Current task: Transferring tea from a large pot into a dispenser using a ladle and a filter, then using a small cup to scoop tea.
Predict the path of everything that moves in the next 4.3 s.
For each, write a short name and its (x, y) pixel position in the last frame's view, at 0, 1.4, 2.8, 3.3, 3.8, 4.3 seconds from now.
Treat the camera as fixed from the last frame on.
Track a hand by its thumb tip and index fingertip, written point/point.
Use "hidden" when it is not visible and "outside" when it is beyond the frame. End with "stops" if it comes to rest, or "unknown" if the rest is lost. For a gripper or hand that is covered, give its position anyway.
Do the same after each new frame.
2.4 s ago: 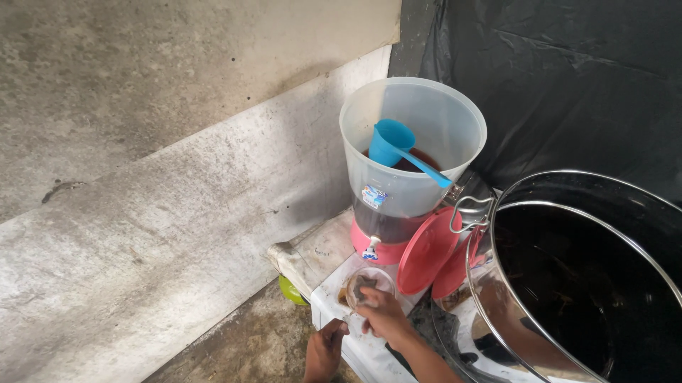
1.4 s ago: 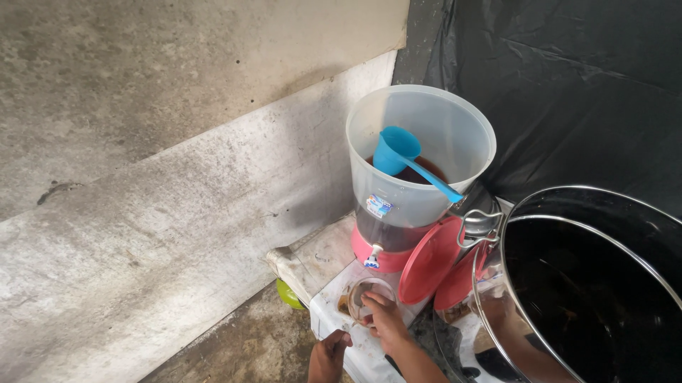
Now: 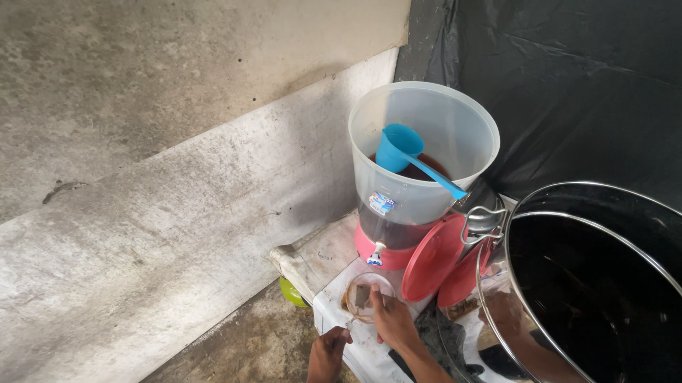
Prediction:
right hand: (375, 285)/(366, 309) (341, 311)/(375, 299) (326, 305)/(364, 327) (332, 312)/(373, 323) (335, 307)/(374, 325) (351, 276)/(358, 285)

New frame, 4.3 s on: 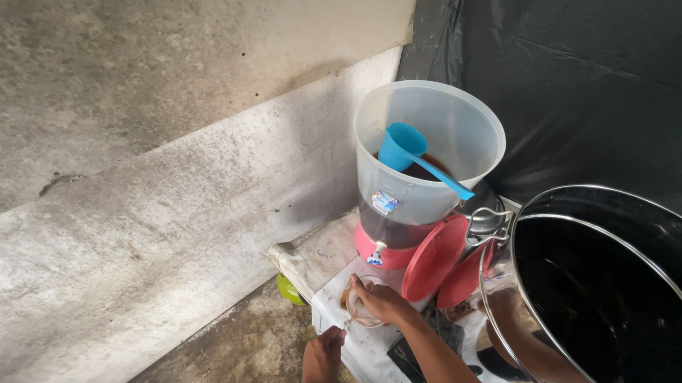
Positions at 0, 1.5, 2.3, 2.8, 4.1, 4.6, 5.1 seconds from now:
cloth tea filter with wire handle: (368, 302) (371, 305) (362, 297) (353, 289) (342, 286) stops
left hand: (344, 333)/(337, 345) (347, 333)/(343, 340) (337, 331)/(330, 344) (331, 325)/(326, 342) (323, 325)/(324, 341) stops
right hand: (352, 275)/(358, 284) (358, 256)/(363, 284) (379, 277)/(374, 286) (381, 314)/(384, 305) (369, 302)/(369, 299) (377, 302)/(373, 296) (365, 299)/(368, 292)

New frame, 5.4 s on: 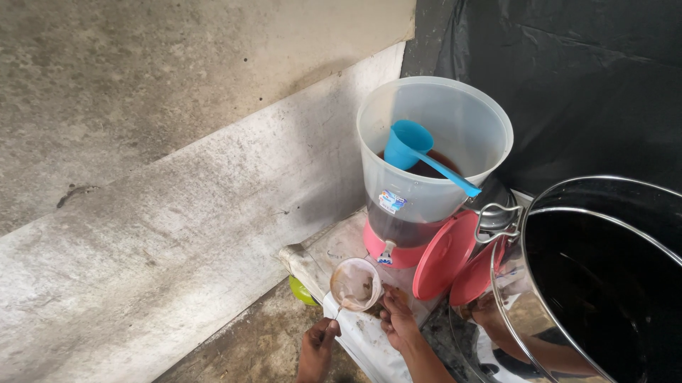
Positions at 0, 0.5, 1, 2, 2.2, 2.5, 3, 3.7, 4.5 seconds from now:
cloth tea filter with wire handle: (355, 285) (353, 285) (356, 289) (358, 293) (354, 290) (354, 291) (362, 294) (366, 297) (354, 290)

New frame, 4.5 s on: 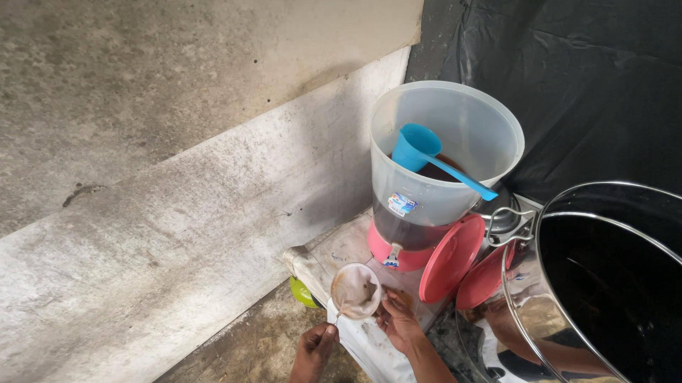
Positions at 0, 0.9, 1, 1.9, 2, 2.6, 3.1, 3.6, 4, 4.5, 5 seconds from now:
cloth tea filter with wire handle: (356, 292) (366, 292) (362, 287) (345, 281) (345, 281) (336, 283) (329, 283) (347, 285) (348, 284) (346, 284) (333, 278)
left hand: (334, 327)/(338, 343) (341, 325)/(340, 342) (340, 321)/(336, 343) (331, 312)/(328, 342) (330, 313)/(330, 343) (316, 312)/(320, 343) (313, 316)/(313, 347) (325, 317)/(319, 348) (326, 316)/(322, 347) (325, 314)/(319, 346) (314, 310)/(311, 342)
right hand: (381, 297)/(382, 285) (379, 296)/(384, 292) (379, 295)/(387, 292) (380, 303)/(385, 294) (377, 304)/(382, 296) (382, 297)/(383, 292) (391, 298)/(393, 298) (391, 299)/(391, 294) (395, 305)/(391, 290) (380, 294)/(380, 292) (379, 298)/(385, 298)

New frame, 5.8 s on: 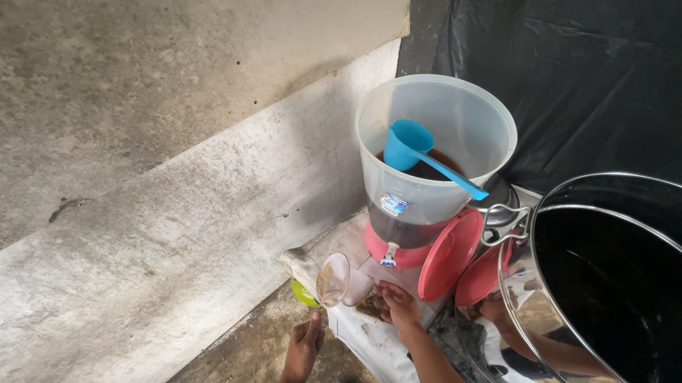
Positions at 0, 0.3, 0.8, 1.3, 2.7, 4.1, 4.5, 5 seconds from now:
cloth tea filter with wire handle: (336, 281) (337, 282) (341, 281) (342, 280) (336, 279) (340, 293) (375, 312) (378, 310)
left hand: (318, 313)/(314, 347) (321, 314)/(314, 350) (324, 312)/(318, 347) (324, 311)/(320, 345) (316, 311)/(315, 344) (313, 319)/(302, 351) (343, 335)/(324, 354) (345, 332)/(327, 351)
right hand: (384, 289)/(379, 283) (376, 293)/(371, 283) (379, 294)/(382, 287) (376, 296)/(380, 287) (386, 290)/(390, 289) (394, 296)/(392, 294) (393, 296)/(391, 289) (391, 301)/(388, 288)

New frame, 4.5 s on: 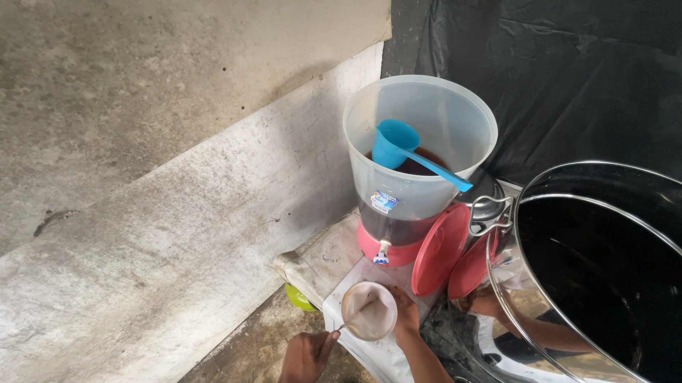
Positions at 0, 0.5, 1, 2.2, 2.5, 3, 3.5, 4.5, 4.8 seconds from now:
cloth tea filter with wire handle: (369, 311) (372, 308) (363, 301) (365, 308) (364, 309) (360, 307) (363, 308) (361, 303) (346, 284)
left hand: (338, 334)/(319, 355) (340, 331)/(322, 351) (333, 325)/(314, 349) (331, 317)/(306, 327) (330, 316)/(306, 326) (324, 313)/(300, 327) (327, 315)/(299, 325) (325, 311)/(302, 324) (311, 299)/(297, 320)
right hand: (387, 294)/(384, 287) (384, 299)/(381, 286) (382, 304)/(380, 280) (393, 270)/(368, 276) (399, 269)/(373, 268) (388, 277)/(369, 277) (403, 276)/(378, 268) (393, 280)/(379, 283) (390, 296)/(384, 285)

